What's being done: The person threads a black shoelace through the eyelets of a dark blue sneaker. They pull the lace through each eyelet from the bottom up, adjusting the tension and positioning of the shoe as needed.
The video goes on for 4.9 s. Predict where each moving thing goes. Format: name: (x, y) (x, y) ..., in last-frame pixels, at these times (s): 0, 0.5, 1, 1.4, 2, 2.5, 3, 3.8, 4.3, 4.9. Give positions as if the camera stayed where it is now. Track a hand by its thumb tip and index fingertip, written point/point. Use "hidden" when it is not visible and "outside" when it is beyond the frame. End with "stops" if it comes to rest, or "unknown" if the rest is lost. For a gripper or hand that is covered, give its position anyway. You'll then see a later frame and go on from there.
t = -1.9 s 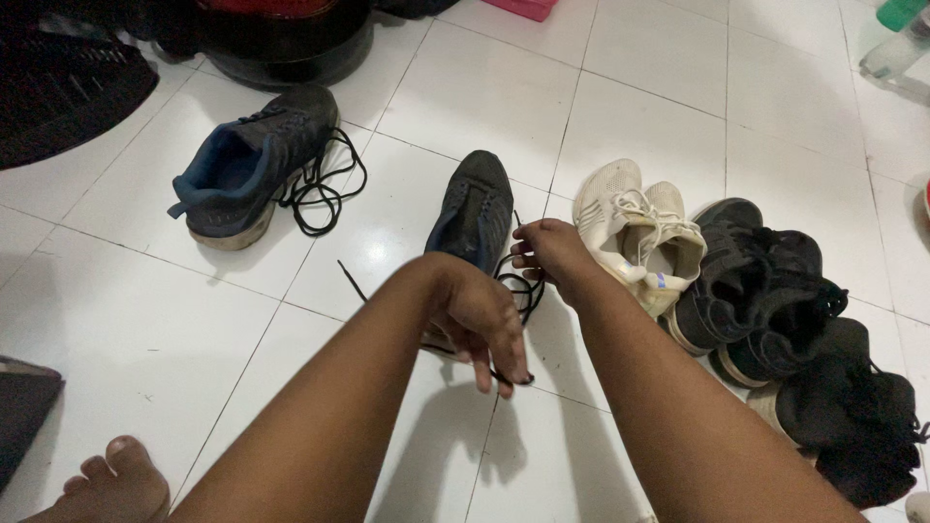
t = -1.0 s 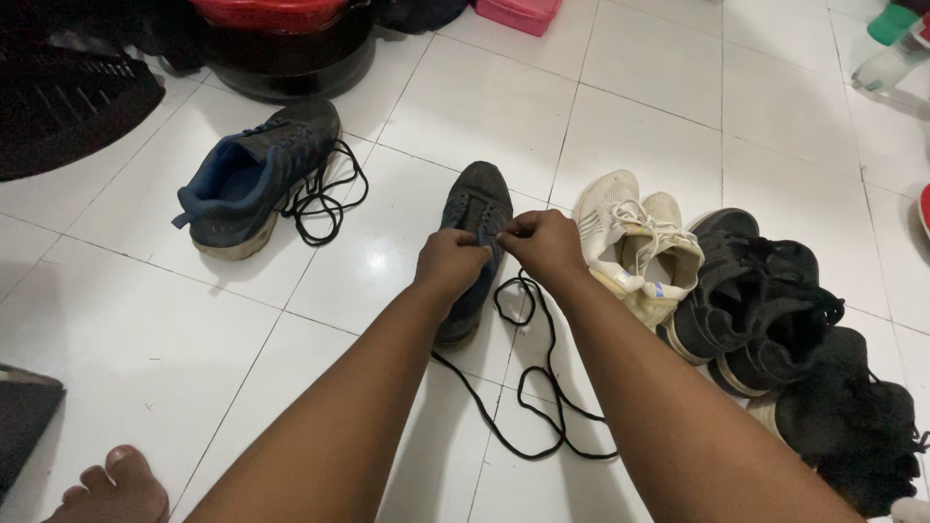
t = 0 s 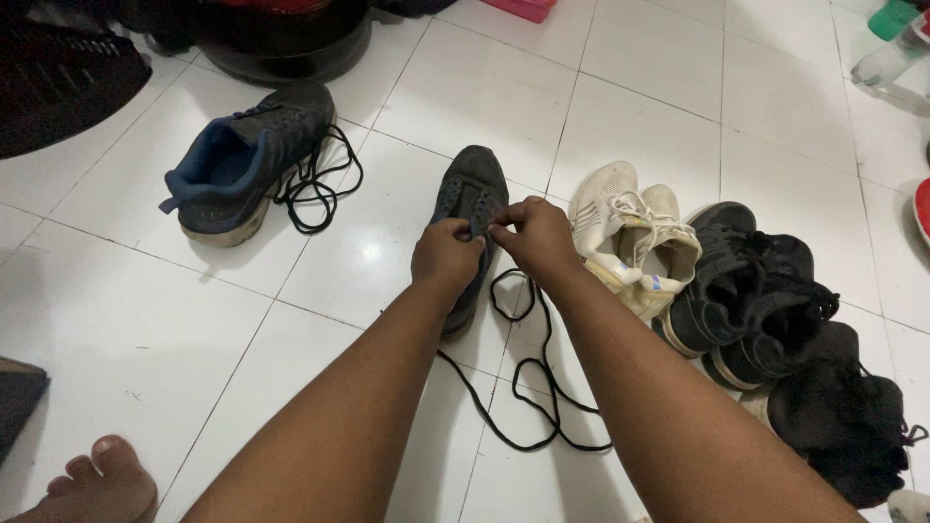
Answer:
dark blue sneaker: (465, 238) (441, 234) (450, 245) stops
left hand: (483, 240)/(468, 228) (456, 225)/(451, 222) (474, 244)/(464, 233) (465, 243)/(466, 243) (456, 239)/(462, 233) (460, 233)/(459, 225) (460, 231)/(460, 223) (461, 234)/(455, 234) (465, 241)/(451, 232) (427, 239)/(414, 218)
right hand: (492, 232)/(496, 222) (535, 143)/(530, 148) (489, 209)/(487, 215) (496, 221)/(495, 226) (479, 215)/(478, 214) (475, 216)/(475, 210) (481, 227)/(479, 218) (472, 241)/(469, 209) (467, 246)/(463, 213) (489, 183)/(491, 191)

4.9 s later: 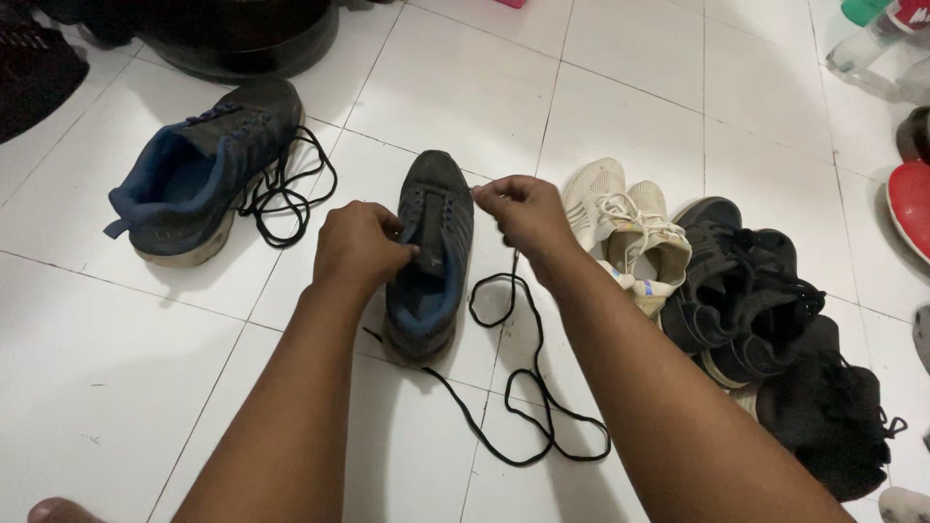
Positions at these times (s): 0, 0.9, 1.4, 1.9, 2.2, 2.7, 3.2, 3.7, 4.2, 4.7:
black shoelace: (535, 372) (506, 397) (512, 379) (506, 376) (509, 365) (555, 238) (499, 254) (409, 203) (393, 235) (366, 238)
left hand: (412, 256)/(396, 233) (395, 228)/(393, 226) (257, 115)/(270, 106) (311, 31)/outside (427, 219)/(418, 218) (379, 220)/(367, 227) (440, 177)/(434, 201) (297, 207)/(275, 209) (468, 164)/(475, 167) (365, 217)/(350, 206)
right hand: (476, 194)/(479, 202) (411, 234)/(408, 234) (442, 224)/(423, 231) (452, 223)/(443, 211) (465, 194)/(459, 196) (606, 134)/(602, 130) (486, 172)/(483, 167) (567, 139)/(568, 130) (472, 157)/(477, 139) (520, 165)/(522, 149)

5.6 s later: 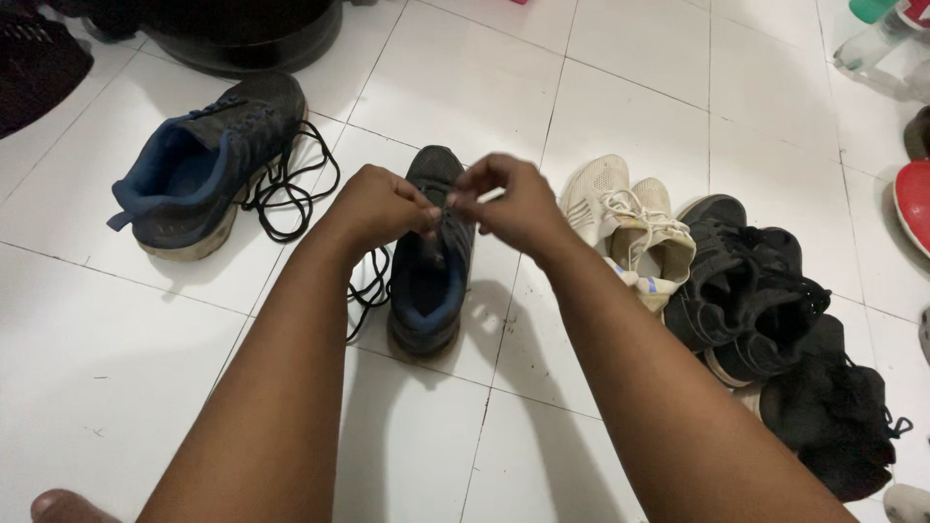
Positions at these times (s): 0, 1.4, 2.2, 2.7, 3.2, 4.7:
black shoelace: (371, 276) (359, 272) stops
left hand: (438, 220)/(434, 221) (449, 239)/(448, 237) (449, 242)/(438, 242) (447, 244)/(437, 243) (436, 239)/(431, 240) (454, 246)/(435, 210)
right hand: (451, 209)/(462, 195) (458, 250)/(473, 240) (465, 255)/(476, 244) (466, 253)/(474, 248) (458, 254)/(466, 247) (536, 173)/(537, 178)

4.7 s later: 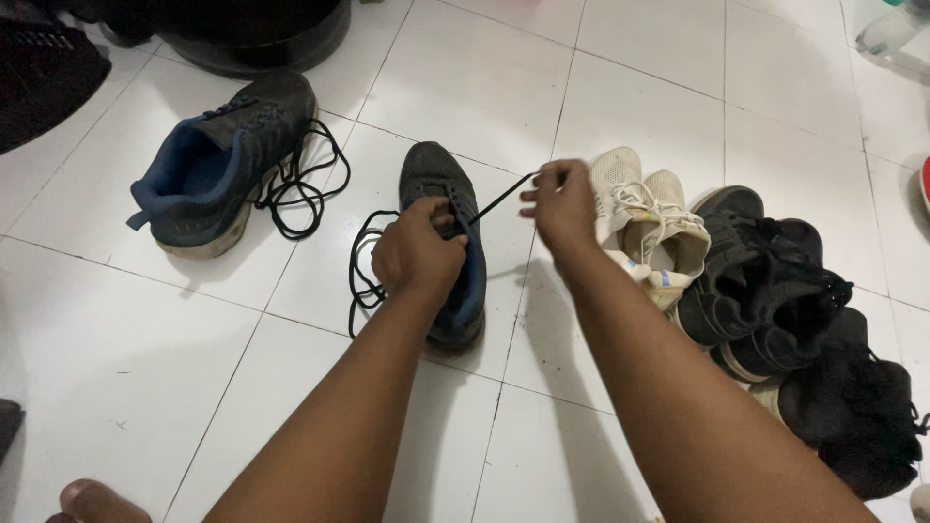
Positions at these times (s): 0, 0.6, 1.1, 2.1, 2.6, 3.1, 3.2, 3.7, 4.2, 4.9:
black shoelace: (369, 261) (489, 227) (541, 186) (404, 214) (396, 179) (411, 193) (409, 184) (421, 172) (488, 253) (474, 265)
left hand: (463, 241)/(443, 204) (445, 250)/(416, 205) (422, 244)/(405, 217) (282, 105)/(273, 114) (234, 110)/(223, 118) (418, 25)/(408, 57) outside/(431, 33) (474, 74)/(470, 85) (408, 199)/(406, 190) (415, 213)/(409, 203)
right hand: (544, 166)/(546, 171) (477, 206)/(486, 185) (720, 127)/(711, 119) (467, 240)/(474, 225) (488, 228)/(495, 213) (417, 125)/(428, 62) (402, 118)/(415, 44) (486, 52)/(481, 52) (449, 197)/(454, 181) (441, 211)/(448, 195)

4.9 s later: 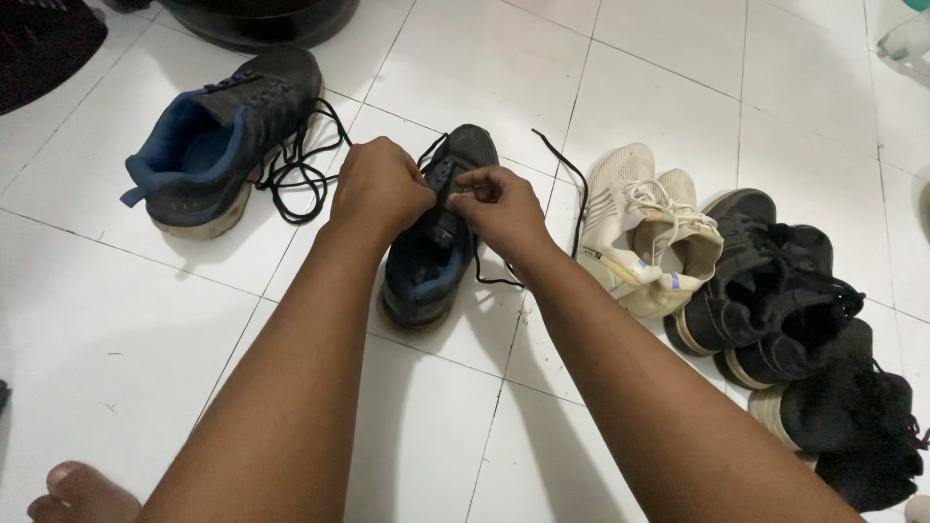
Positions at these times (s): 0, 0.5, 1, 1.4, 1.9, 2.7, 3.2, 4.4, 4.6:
black shoelace: (482, 259) (488, 256) (482, 261) (479, 258) (480, 251) (476, 260) (478, 261) (494, 262) (502, 254)
left hand: (424, 202)/(419, 191) (435, 193)/(429, 181) (475, 217)/(463, 216) (480, 228)/(466, 216) (457, 204)/(443, 199) (461, 208)/(462, 218) (460, 212)/(460, 221) (468, 199)/(452, 212) (476, 213)/(459, 223)
right hand: (451, 201)/(459, 185) (493, 197)/(496, 183) (479, 205)/(478, 206) (481, 209)/(478, 210) (476, 204)/(483, 209) (479, 209)/(481, 217) (478, 210)/(476, 216) (475, 203)/(488, 205) (485, 179)/(509, 180)

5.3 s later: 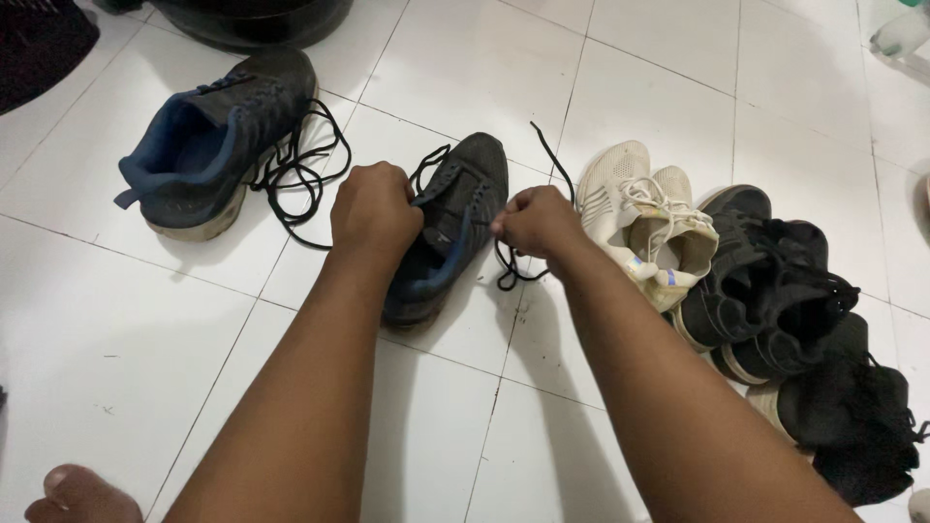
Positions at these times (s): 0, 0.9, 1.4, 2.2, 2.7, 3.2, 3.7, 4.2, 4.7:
dark blue sneaker: (443, 232) (436, 228) (433, 225) (413, 208) (394, 206) (395, 199) (393, 196) stops
black shoelace: (510, 259) (556, 243) (574, 248) (573, 243) (570, 243) (573, 229) (565, 234) (561, 250) (561, 252)
left hand: (406, 216)/(410, 202) (392, 210)/(395, 197) (395, 211)/(399, 194) (376, 179)/(384, 160) (389, 210)/(412, 198) (408, 211)/(393, 229) (434, 223)/(433, 227) (392, 237)/(405, 206) (407, 238)/(417, 220)
right hand: (498, 227)/(506, 228) (529, 211)/(541, 211) (533, 176)/(548, 147) (617, 165)/(607, 152) (575, 177)/(567, 170) (473, 225)/(467, 216) (459, 222)/(451, 220) (429, 259)/(437, 249) (425, 263)/(434, 265)

